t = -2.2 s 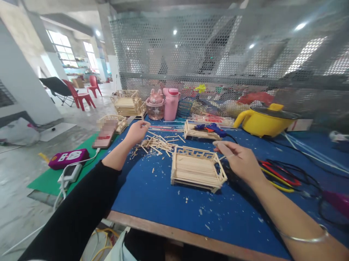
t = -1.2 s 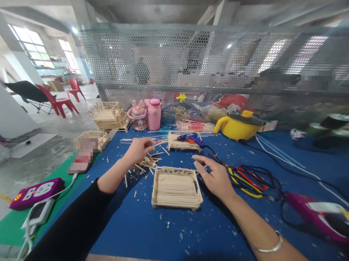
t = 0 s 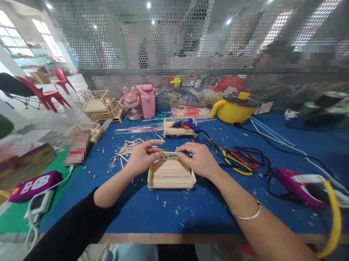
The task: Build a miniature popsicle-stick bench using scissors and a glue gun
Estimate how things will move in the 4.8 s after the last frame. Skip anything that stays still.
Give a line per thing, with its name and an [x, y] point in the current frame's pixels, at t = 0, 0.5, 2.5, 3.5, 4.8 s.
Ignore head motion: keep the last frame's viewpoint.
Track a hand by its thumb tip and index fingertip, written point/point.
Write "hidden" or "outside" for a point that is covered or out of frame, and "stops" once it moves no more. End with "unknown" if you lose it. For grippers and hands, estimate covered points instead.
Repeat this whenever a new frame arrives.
thin wooden stick: hidden hidden hidden [177, 147] [143, 133]
right hand: [179, 153]/[176, 156] [185, 151]/[181, 152] [188, 146]/[184, 143] [194, 142]/[190, 139] [185, 143]/[183, 145]

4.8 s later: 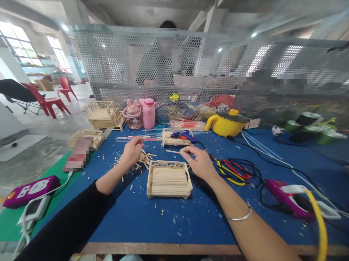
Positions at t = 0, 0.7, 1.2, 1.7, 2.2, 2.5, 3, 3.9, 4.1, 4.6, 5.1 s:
blue hot glue gun: [183, 135] [183, 135] [183, 135] [183, 135] [182, 134] [182, 130] [194, 135] [191, 150] [191, 150] [188, 146] [178, 149]
thin wooden stick: [143, 141] [169, 160] [169, 161] [169, 159] [140, 155] [141, 155] [138, 154] stops
left hand: [140, 144]/[146, 140] [162, 162]/[162, 148] [160, 163]/[163, 149] [162, 162]/[163, 151] [140, 151]/[139, 152] [141, 155]/[141, 154] [137, 155]/[138, 152] stops
right hand: [182, 152]/[180, 154] [176, 160]/[174, 162] [176, 160]/[174, 161] [178, 157]/[175, 157] [183, 136]/[188, 136] [183, 135]/[186, 136] [195, 146]/[197, 146] [195, 154]/[201, 161] [196, 154]/[200, 160] [194, 151]/[196, 156] [184, 154]/[184, 158]

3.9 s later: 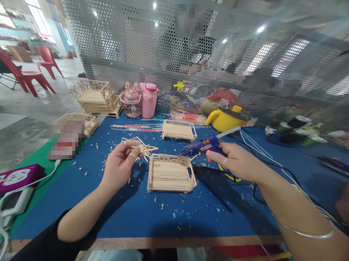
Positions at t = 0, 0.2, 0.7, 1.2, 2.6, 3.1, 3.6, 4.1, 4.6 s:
blue hot glue gun: [203, 147] [204, 147] [202, 142] [191, 145] [205, 135] [184, 127] stops
thin wooden stick: [140, 147] [140, 147] [139, 147] [139, 147] [140, 147] [148, 150] [169, 151] [175, 155] [171, 155]
left hand: [140, 148]/[139, 144] [140, 148]/[140, 145] [140, 148]/[139, 144] [140, 147]/[138, 144] [141, 148]/[140, 144] [147, 153]/[144, 147] [162, 149]/[165, 142] [166, 148]/[166, 138] [163, 151]/[158, 138]
right hand: [205, 151]/[208, 158] [206, 151]/[207, 157] [204, 148]/[203, 153] [192, 150]/[191, 153] [205, 141]/[204, 144] [186, 126]/[189, 131] [186, 132]/[183, 132] [183, 155]/[183, 156] [182, 155]/[180, 158]

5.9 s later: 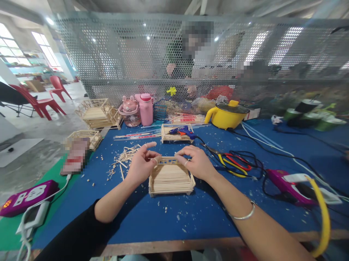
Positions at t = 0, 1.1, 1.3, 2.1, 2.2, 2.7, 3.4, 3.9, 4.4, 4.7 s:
left hand: [161, 158]/[156, 144] [161, 158]/[158, 147] [161, 159]/[158, 147] [130, 142]/[132, 147] [131, 146]/[133, 150] [146, 152]/[147, 146] [153, 141]/[153, 144] [162, 161]/[161, 145] [160, 159]/[162, 146] [160, 157]/[159, 141]
right hand: [177, 156]/[176, 159] [179, 157]/[177, 159] [178, 157]/[176, 159] [218, 139]/[209, 145] [211, 143]/[202, 148] [185, 153]/[180, 151] [184, 144]/[180, 145] [176, 158]/[174, 156] [176, 158]/[174, 157] [178, 154]/[174, 149]

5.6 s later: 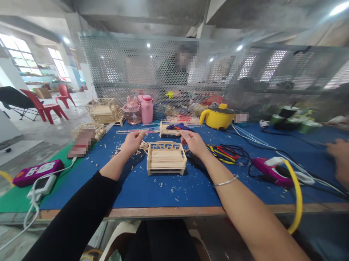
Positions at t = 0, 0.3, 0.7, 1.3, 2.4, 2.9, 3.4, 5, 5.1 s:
miniature wooden stick bench: [166, 159] [166, 159] [166, 159] [166, 159] [166, 158] [166, 158] [160, 145] [167, 133] [169, 131]
thin wooden stick: [166, 142] [166, 142] [166, 142] [166, 142] [165, 142] [165, 142] [165, 128] hidden hidden
left hand: [146, 132]/[147, 137] [146, 132]/[146, 137] [144, 134]/[145, 135] [145, 143]/[147, 144] [155, 139]/[158, 140] [149, 152]/[149, 155] unknown
right hand: [181, 131]/[177, 137] [163, 152]/[161, 155] [160, 152]/[159, 154] [143, 128]/[133, 122] [183, 149]/[176, 146] [183, 160]/[173, 152] [178, 146]/[174, 143] [182, 134]/[171, 130] [181, 133]/[172, 130]

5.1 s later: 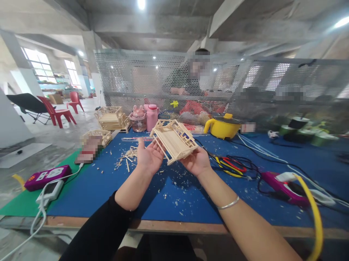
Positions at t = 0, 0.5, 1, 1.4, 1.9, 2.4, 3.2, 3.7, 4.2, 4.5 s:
miniature wooden stick bench: [174, 141] [172, 149] [184, 151] [189, 147] [192, 154] [198, 140] [187, 141] [201, 139] [186, 137] [180, 139]
left hand: [143, 137]/[157, 135] [157, 139]/[164, 136] [148, 132]/[152, 143] [118, 126]/[119, 135] [162, 141]/[153, 152] [154, 139]/[155, 142] [177, 148]/[174, 164] [130, 131]/[137, 138] [168, 145]/[170, 145] [167, 151]/[165, 157]
right hand: [186, 143]/[176, 140] [183, 141]/[172, 143] [186, 143]/[183, 144] [194, 143]/[188, 143] [197, 142]/[190, 140] [204, 139]/[199, 131] [197, 139]/[190, 132] [211, 138]/[206, 132] [195, 138]/[192, 133] [184, 141]/[184, 137]

